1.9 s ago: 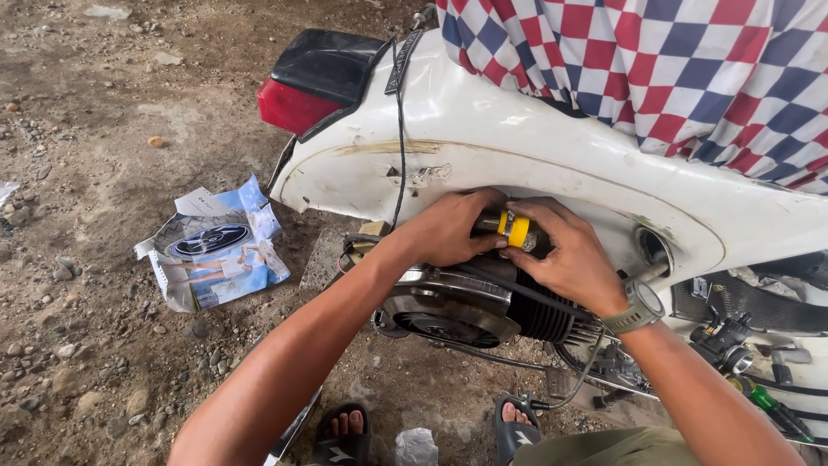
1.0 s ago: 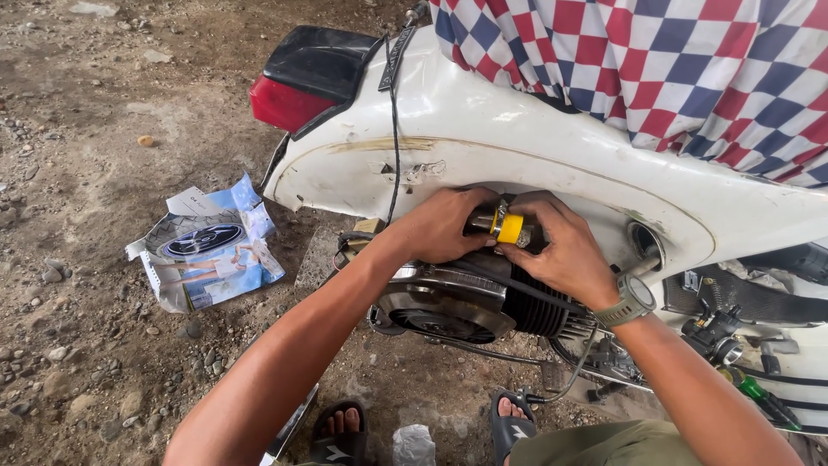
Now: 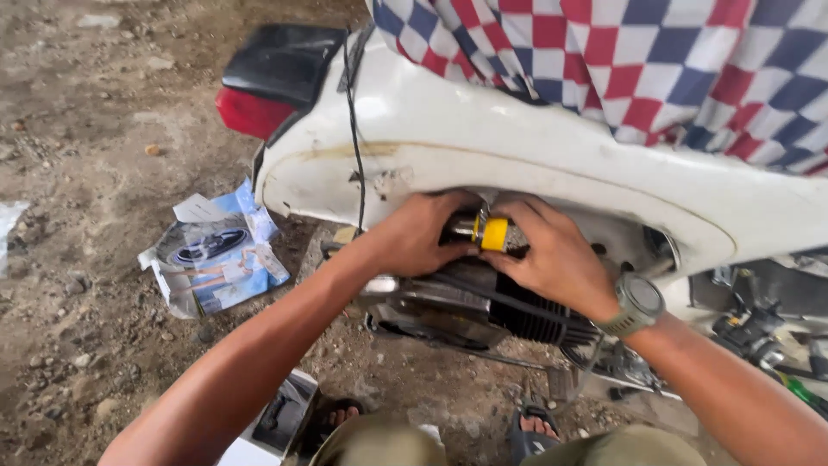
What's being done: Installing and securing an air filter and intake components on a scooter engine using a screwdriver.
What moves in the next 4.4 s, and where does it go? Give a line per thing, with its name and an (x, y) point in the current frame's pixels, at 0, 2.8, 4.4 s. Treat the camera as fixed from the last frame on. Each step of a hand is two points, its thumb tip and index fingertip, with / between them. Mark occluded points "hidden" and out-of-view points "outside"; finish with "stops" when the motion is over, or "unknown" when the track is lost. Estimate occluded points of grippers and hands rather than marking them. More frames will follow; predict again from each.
yellow and black screwdriver: (770, 357) (770, 357) (658, 332)
right hand: (483, 253)/(492, 208) outside (630, 343)/(648, 290)

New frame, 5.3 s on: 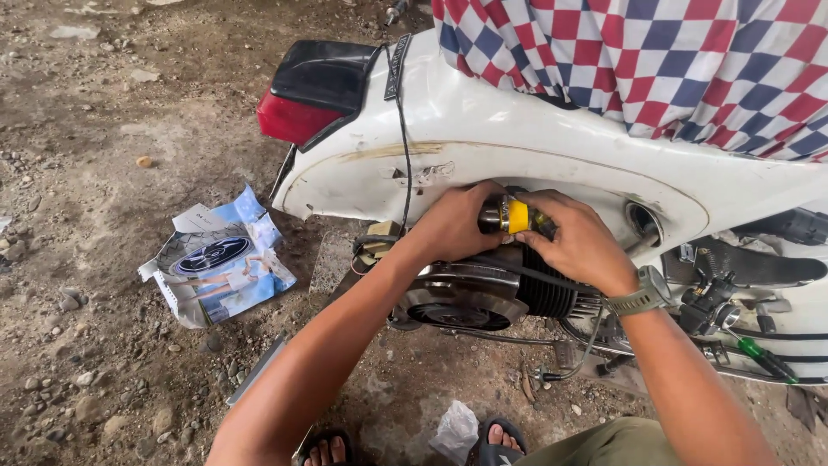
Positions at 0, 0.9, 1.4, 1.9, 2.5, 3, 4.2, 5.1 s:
yellow and black screwdriver: (542, 224) (539, 223) (538, 226) (534, 223) (534, 222) (533, 220) (573, 306) (554, 288)
right hand: (523, 234)/(521, 199) (530, 232)/(527, 200) (522, 233)/(521, 199) (521, 231)/(517, 198) (526, 231)/(518, 198) (526, 233)/(525, 205) (568, 357)/(608, 358) (546, 320)/(574, 327)

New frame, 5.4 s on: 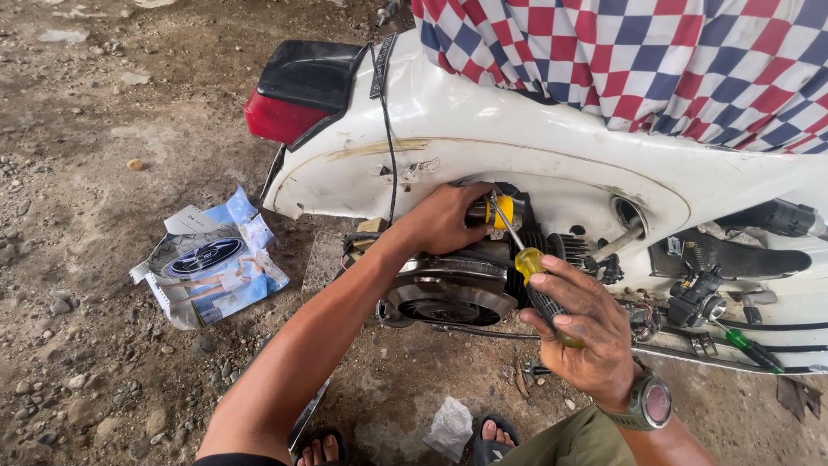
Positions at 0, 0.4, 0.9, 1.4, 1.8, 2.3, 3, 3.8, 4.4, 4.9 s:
yellow and black screwdriver: (537, 280) (536, 277) (525, 278) (518, 275) (524, 279) (521, 276) (512, 277) stops
right hand: (529, 309)/(553, 311) (528, 306)/(551, 306) (502, 304)/(518, 307) (506, 306)/(518, 302) (516, 314)/(530, 324) (510, 321)/(533, 326) (511, 332)/(531, 331) (506, 326)/(519, 342) (519, 335)/(534, 306) (515, 335)/(529, 317)

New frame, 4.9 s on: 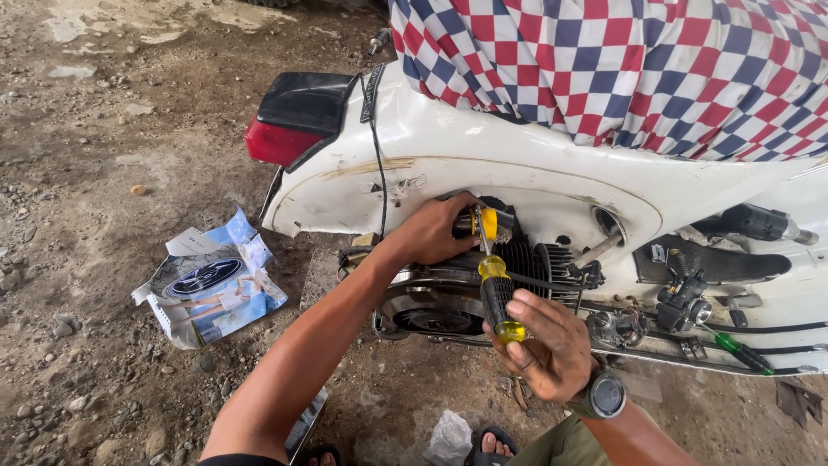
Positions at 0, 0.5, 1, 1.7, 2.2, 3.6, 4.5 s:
right hand: (504, 340)/(514, 320) (493, 330)/(500, 341) (493, 326)/(500, 340) (496, 323)/(503, 340) (494, 322)/(500, 337) (496, 316)/(518, 339) (493, 321)/(515, 342)

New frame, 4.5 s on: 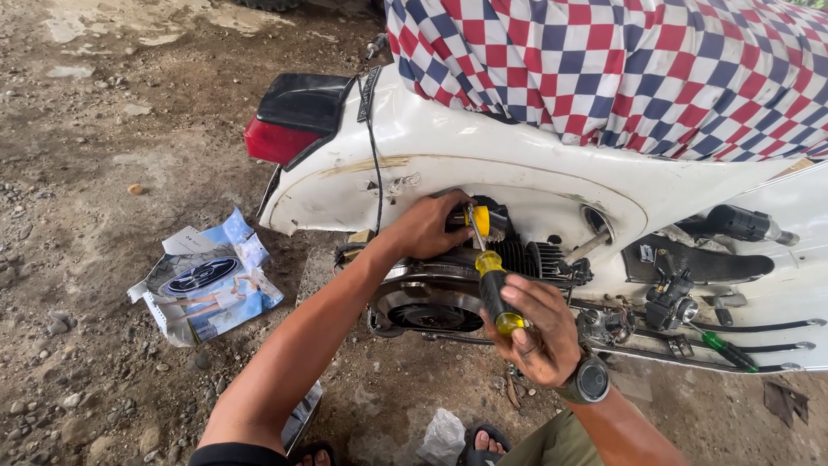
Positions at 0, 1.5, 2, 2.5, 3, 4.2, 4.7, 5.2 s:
right hand: (487, 314)/(507, 331) (502, 311)/(515, 328) (492, 307)/(507, 329) (495, 312)/(504, 332) (496, 310)/(507, 325) (497, 312)/(506, 316) (495, 315)/(514, 314) (494, 312)/(508, 317)

